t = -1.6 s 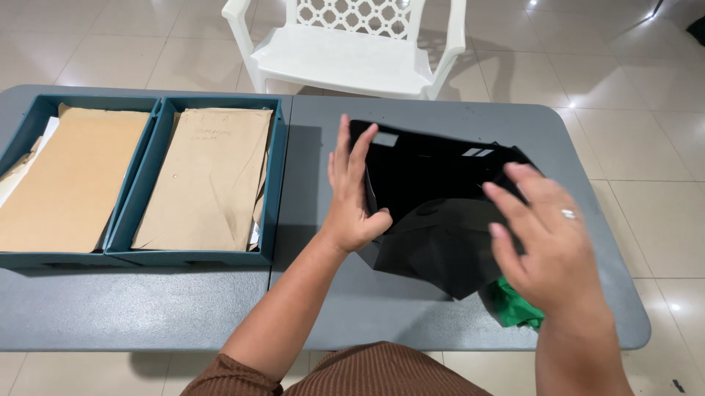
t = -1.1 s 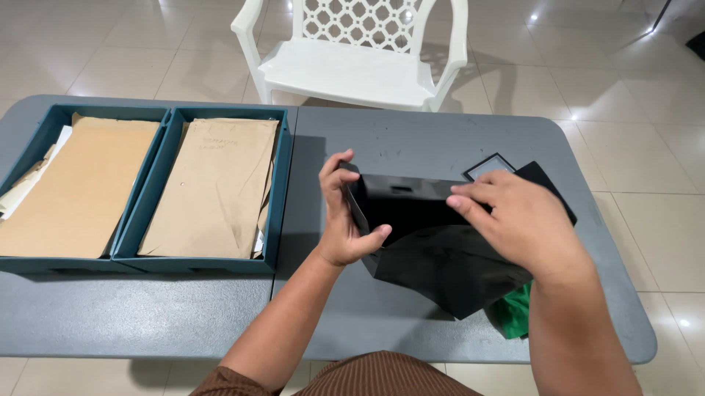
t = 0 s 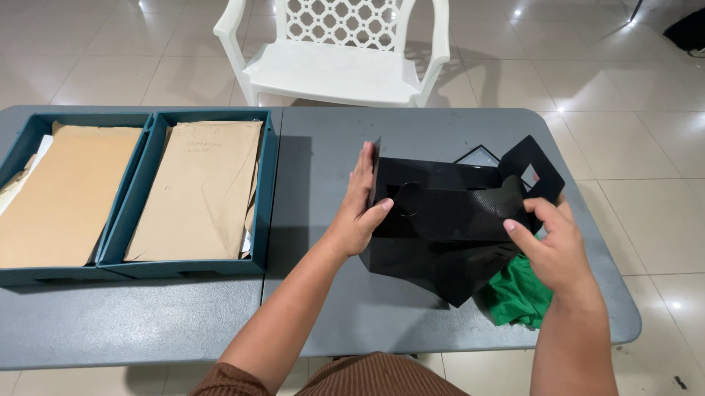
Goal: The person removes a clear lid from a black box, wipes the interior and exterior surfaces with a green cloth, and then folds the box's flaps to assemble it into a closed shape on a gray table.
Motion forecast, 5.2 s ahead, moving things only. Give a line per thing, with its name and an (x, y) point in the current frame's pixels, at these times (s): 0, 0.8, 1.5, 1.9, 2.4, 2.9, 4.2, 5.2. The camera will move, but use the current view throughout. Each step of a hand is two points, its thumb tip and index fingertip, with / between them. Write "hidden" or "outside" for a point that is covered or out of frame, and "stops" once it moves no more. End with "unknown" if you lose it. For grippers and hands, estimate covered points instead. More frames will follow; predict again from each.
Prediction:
black plastic folding box: (449, 222) (442, 220) (450, 237) (450, 231) (466, 231) (467, 222) (453, 217) (453, 213)
left hand: (390, 206)/(366, 142) (369, 195)/(371, 172) (412, 221)/(401, 196) (394, 222)/(405, 205) (412, 251)/(411, 233) (425, 231)/(403, 203) (404, 180)/(389, 173) (406, 194)/(403, 183)
right hand: (506, 226)/(517, 210) (477, 237)/(500, 197) (506, 220)/(513, 214) (502, 214)/(528, 185) (435, 275)/(448, 213) (473, 263)/(488, 226) (434, 195)/(432, 171) (435, 227)/(435, 209)

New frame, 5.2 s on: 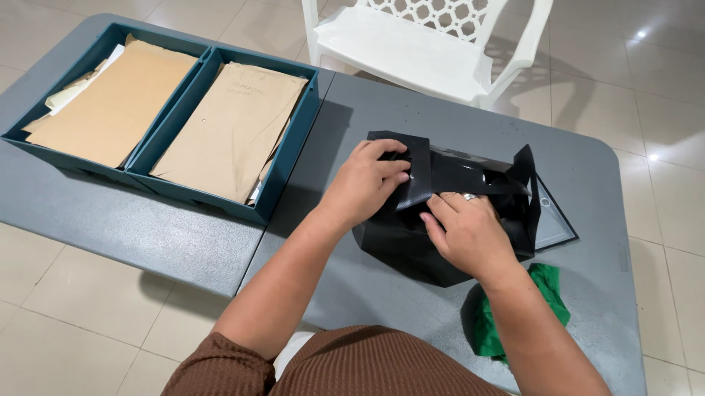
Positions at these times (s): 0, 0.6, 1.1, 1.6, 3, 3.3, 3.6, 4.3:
black plastic folding box: (446, 209) (444, 206) (447, 204) (449, 205) (448, 205) (444, 205) (441, 199) (420, 219)
left hand: (405, 177)/(406, 165) (399, 171)/(395, 165) (396, 167)/(392, 162) (397, 169)/(394, 165) (398, 175)/(396, 171) (402, 177)/(397, 174) (406, 171)/(406, 167) (400, 168)/(394, 159)
right hand: (425, 218)/(430, 201) (495, 216)/(493, 208) (520, 189)/(520, 164) (550, 181)/(546, 168) (489, 177)/(473, 136) (492, 161)/(499, 144) (486, 170)/(480, 143) (472, 189)/(462, 171)

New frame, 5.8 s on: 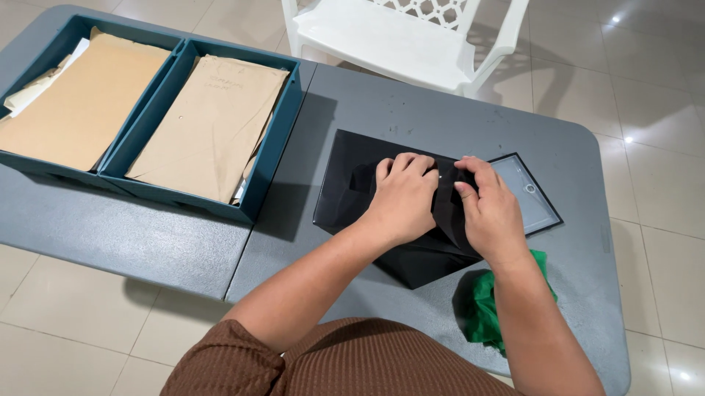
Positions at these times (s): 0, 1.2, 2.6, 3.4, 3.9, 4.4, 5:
black plastic folding box: (399, 207) (402, 201) (412, 203) (416, 208) (422, 209) stops
left hand: (431, 202)/(434, 180) (440, 193)/(445, 165) (371, 180)/(367, 129) (358, 164)/(351, 147) (400, 213)/(387, 131) (369, 173)/(369, 126) (374, 166)/(379, 157)
right hand: (460, 183)/(462, 164) (457, 186)/(462, 181) (454, 182)/(444, 170) (388, 168)/(396, 153) (410, 159)/(399, 148) (398, 183)/(395, 150) (420, 165)/(401, 159)

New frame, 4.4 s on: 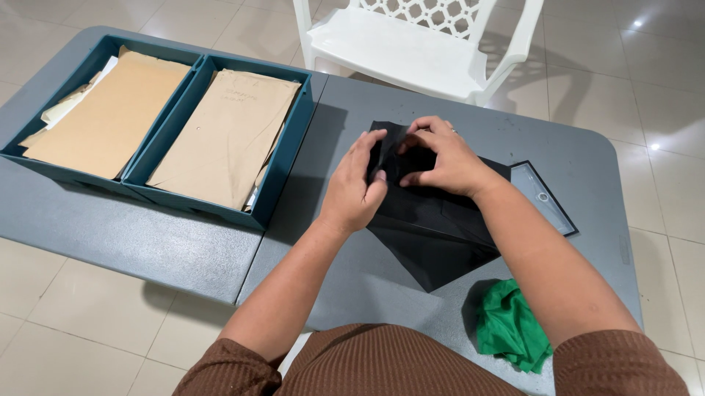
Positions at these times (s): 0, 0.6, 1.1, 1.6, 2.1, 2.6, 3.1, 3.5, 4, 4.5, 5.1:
black plastic folding box: (434, 209) (433, 209) (433, 208) (433, 208) (434, 210) (419, 223) (388, 234) (363, 252) (357, 240) (408, 208) (427, 225)
left hand: (378, 173)/(378, 128) (384, 167)/(389, 158) (388, 171)/(387, 160) (394, 178)/(381, 157) (394, 175)/(388, 168) (388, 176)/(394, 168) (394, 181)/(396, 169) (383, 192)/(368, 157) (376, 166)/(387, 143) (312, 145)/(303, 115) (376, 177)/(371, 164)
right hand: (408, 185)/(404, 152) (430, 167)/(411, 161) (422, 172)/(408, 163) (418, 179)/(406, 165) (415, 177)/(411, 164) (421, 185)/(408, 171) (403, 180)/(399, 150) (392, 193)/(385, 180) (398, 167)/(391, 159) (430, 179)/(418, 142) (425, 206)/(408, 170)

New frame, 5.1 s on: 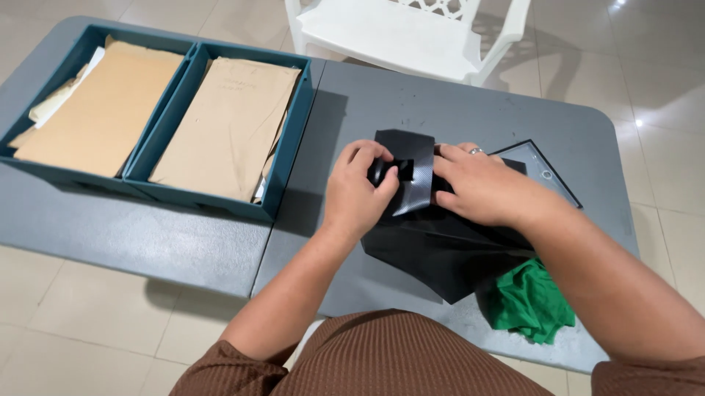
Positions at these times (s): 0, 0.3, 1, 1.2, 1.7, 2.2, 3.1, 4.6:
black plastic folding box: (443, 218) (444, 212) (434, 217) (435, 212) (437, 212) (441, 211) (439, 212) (437, 204)
left hand: (393, 171)/(388, 158) (392, 171)/(382, 160) (390, 177)/(389, 165) (388, 181)/(388, 173) (400, 193)/(392, 189) (373, 164)/(375, 173) (389, 173)/(385, 180) (383, 176)/(367, 161)
right hand: (439, 199)/(420, 163) (418, 200)/(414, 162) (444, 163)/(446, 158) (463, 155)/(467, 142) (442, 181)/(440, 171) (404, 217)/(405, 178) (409, 217)/(410, 177) (410, 218)/(420, 174)

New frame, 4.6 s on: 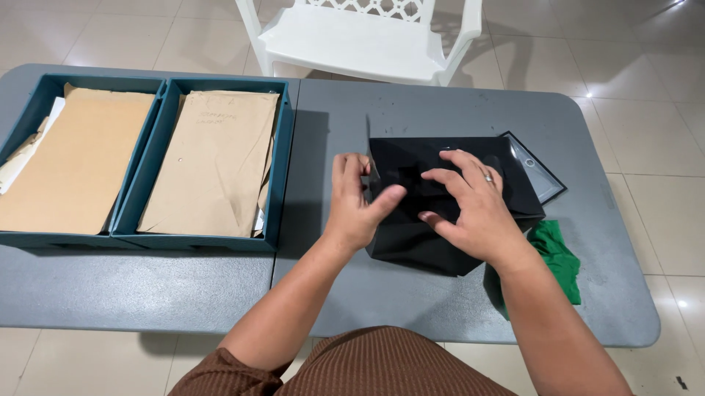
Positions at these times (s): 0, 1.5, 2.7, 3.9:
left hand: (393, 184)/(373, 172) (412, 188)/(385, 188) (412, 168)/(408, 160) (416, 190)/(403, 162)
right hand: (424, 220)/(428, 176) (453, 178)/(439, 153) (457, 184)/(438, 152) (440, 191)/(429, 163)

